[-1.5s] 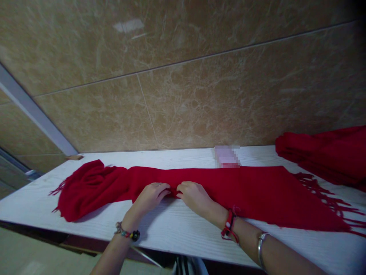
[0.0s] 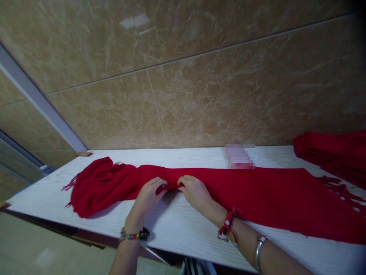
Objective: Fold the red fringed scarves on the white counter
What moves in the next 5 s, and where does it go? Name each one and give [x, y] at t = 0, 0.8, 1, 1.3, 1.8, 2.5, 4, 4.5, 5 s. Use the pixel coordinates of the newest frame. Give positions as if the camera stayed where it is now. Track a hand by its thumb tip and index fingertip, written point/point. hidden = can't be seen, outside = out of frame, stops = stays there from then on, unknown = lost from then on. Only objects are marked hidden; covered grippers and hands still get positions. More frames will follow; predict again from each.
red fringed scarf: [176, 176] [175, 177] [178, 185] [191, 186] [193, 191] [187, 187] [194, 185] [191, 189] [193, 190]
left hand: [166, 188]/[168, 187] [166, 193]/[171, 182] [163, 200]/[167, 198] [183, 196]/[189, 197] [196, 181]/[200, 174] [180, 174]/[179, 167] [201, 170]/[204, 167] [197, 172]/[198, 168] [194, 175]/[194, 162]
right hand: [180, 187]/[177, 187] [181, 189]/[177, 189] [193, 202]/[184, 201] [204, 214]/[193, 206] [204, 212]/[192, 208] [207, 211]/[193, 206] [214, 208]/[204, 197] [215, 210]/[204, 199] [213, 211]/[199, 199]

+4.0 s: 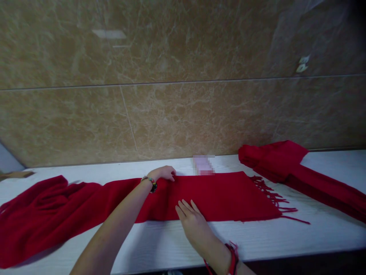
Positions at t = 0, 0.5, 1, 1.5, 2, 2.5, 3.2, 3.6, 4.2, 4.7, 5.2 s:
red fringed scarf: [166, 198] [163, 202] [165, 203] [161, 204] [179, 204] [155, 202] [151, 201] [147, 198] [145, 200] [169, 203] [157, 201]
left hand: [173, 182]/[176, 179] [169, 184]/[171, 180] [166, 188]/[167, 174] [161, 202]/[163, 192] [182, 198]/[187, 189] [190, 195]/[186, 182] unknown
right hand: [183, 217]/[175, 208] [184, 219]/[175, 210] [182, 220]/[169, 211] [180, 223]/[169, 216] [194, 228]/[193, 206] [198, 218]/[205, 199] [228, 186]/[228, 175] [228, 183]/[227, 174] [184, 204]/[182, 188] [186, 204]/[184, 191] [187, 204]/[183, 192]

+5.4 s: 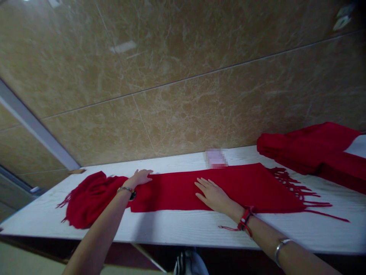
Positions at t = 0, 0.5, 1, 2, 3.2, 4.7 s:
red fringed scarf: [170, 191] [169, 192] [165, 186] [165, 186] [165, 192] [169, 189]
left hand: [152, 179]/[155, 174] [152, 180]/[155, 176] [153, 180]/[157, 173] [158, 177]/[161, 174] [160, 190]/[165, 183] [171, 175]/[173, 174]
right hand: [197, 194]/[195, 184] [198, 195]/[194, 185] [163, 210]/[160, 198] [164, 210]/[160, 200] [165, 207]/[170, 188] [171, 209]/[166, 202]

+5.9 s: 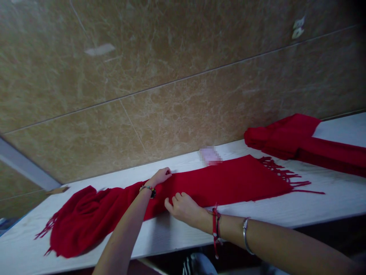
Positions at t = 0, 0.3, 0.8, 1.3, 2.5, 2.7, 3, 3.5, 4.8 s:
red fringed scarf: [170, 189] [173, 181] [215, 163] [244, 166] [224, 172] [226, 169] [224, 169] [225, 167] [231, 162]
left hand: [171, 175]/[171, 176] [175, 164]/[175, 165] [212, 141]/[214, 139] [242, 143]/[247, 142] [223, 194]/[230, 185] [215, 187]/[224, 180] [213, 187]/[222, 181] [212, 175]/[219, 170] [225, 166]/[227, 163]
right hand: [173, 206]/[169, 203] [180, 197]/[178, 197] [244, 171]/[234, 166] [289, 173]/[275, 168] [278, 178]/[269, 178] [282, 174]/[272, 173] [280, 179]/[270, 177] [273, 171]/[266, 172] [251, 163]/[249, 165]

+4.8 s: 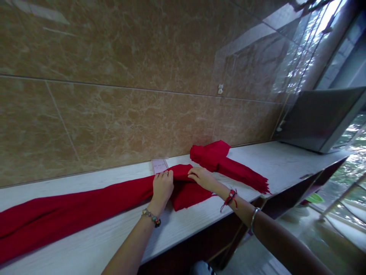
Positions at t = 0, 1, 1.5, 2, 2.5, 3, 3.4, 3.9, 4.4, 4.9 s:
red fringed scarf: [174, 175] [174, 182] [176, 182] [176, 181] [177, 181] [179, 180] [178, 181] [178, 180] [179, 180] [174, 186]
left hand: [169, 178]/[172, 176] [170, 200]/[173, 188] [171, 196]/[172, 189] [170, 192]/[172, 186] [173, 191]/[175, 192] [176, 190]/[177, 189] [174, 190]/[174, 192] [177, 192]/[177, 193] [181, 190]/[184, 188] [165, 170]/[166, 171]
right hand: [189, 175]/[188, 177] [188, 188]/[184, 184] [192, 189]/[188, 185] [192, 184]/[188, 186] [192, 188]/[189, 186] [193, 183]/[189, 186] [189, 188]/[185, 186] [188, 189]/[185, 191] [194, 199]/[187, 199] [193, 199]/[187, 200]

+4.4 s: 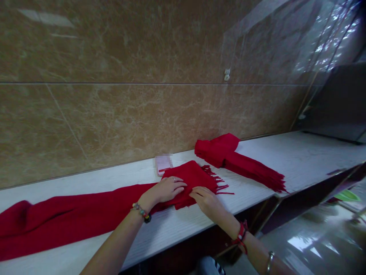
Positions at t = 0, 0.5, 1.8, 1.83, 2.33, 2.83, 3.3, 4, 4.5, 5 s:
red fringed scarf: [180, 177] [176, 183] [182, 189] [182, 190] [184, 194] [178, 180] [173, 183] [146, 200] [155, 195] [159, 193]
left hand: [181, 187]/[186, 185] [167, 166]/[168, 167] [197, 184]/[200, 174] [197, 184]/[199, 173] [198, 194]/[200, 175] [180, 198]/[186, 196] [177, 203]/[183, 199] unknown
right hand: [195, 197]/[188, 196] [195, 197]/[189, 197] [215, 187]/[207, 183] [215, 187]/[208, 184] [211, 188]/[207, 188] [211, 188]/[207, 189] [209, 193]/[204, 193] [177, 188]/[175, 175] [177, 186]/[175, 175] [176, 203]/[168, 185]

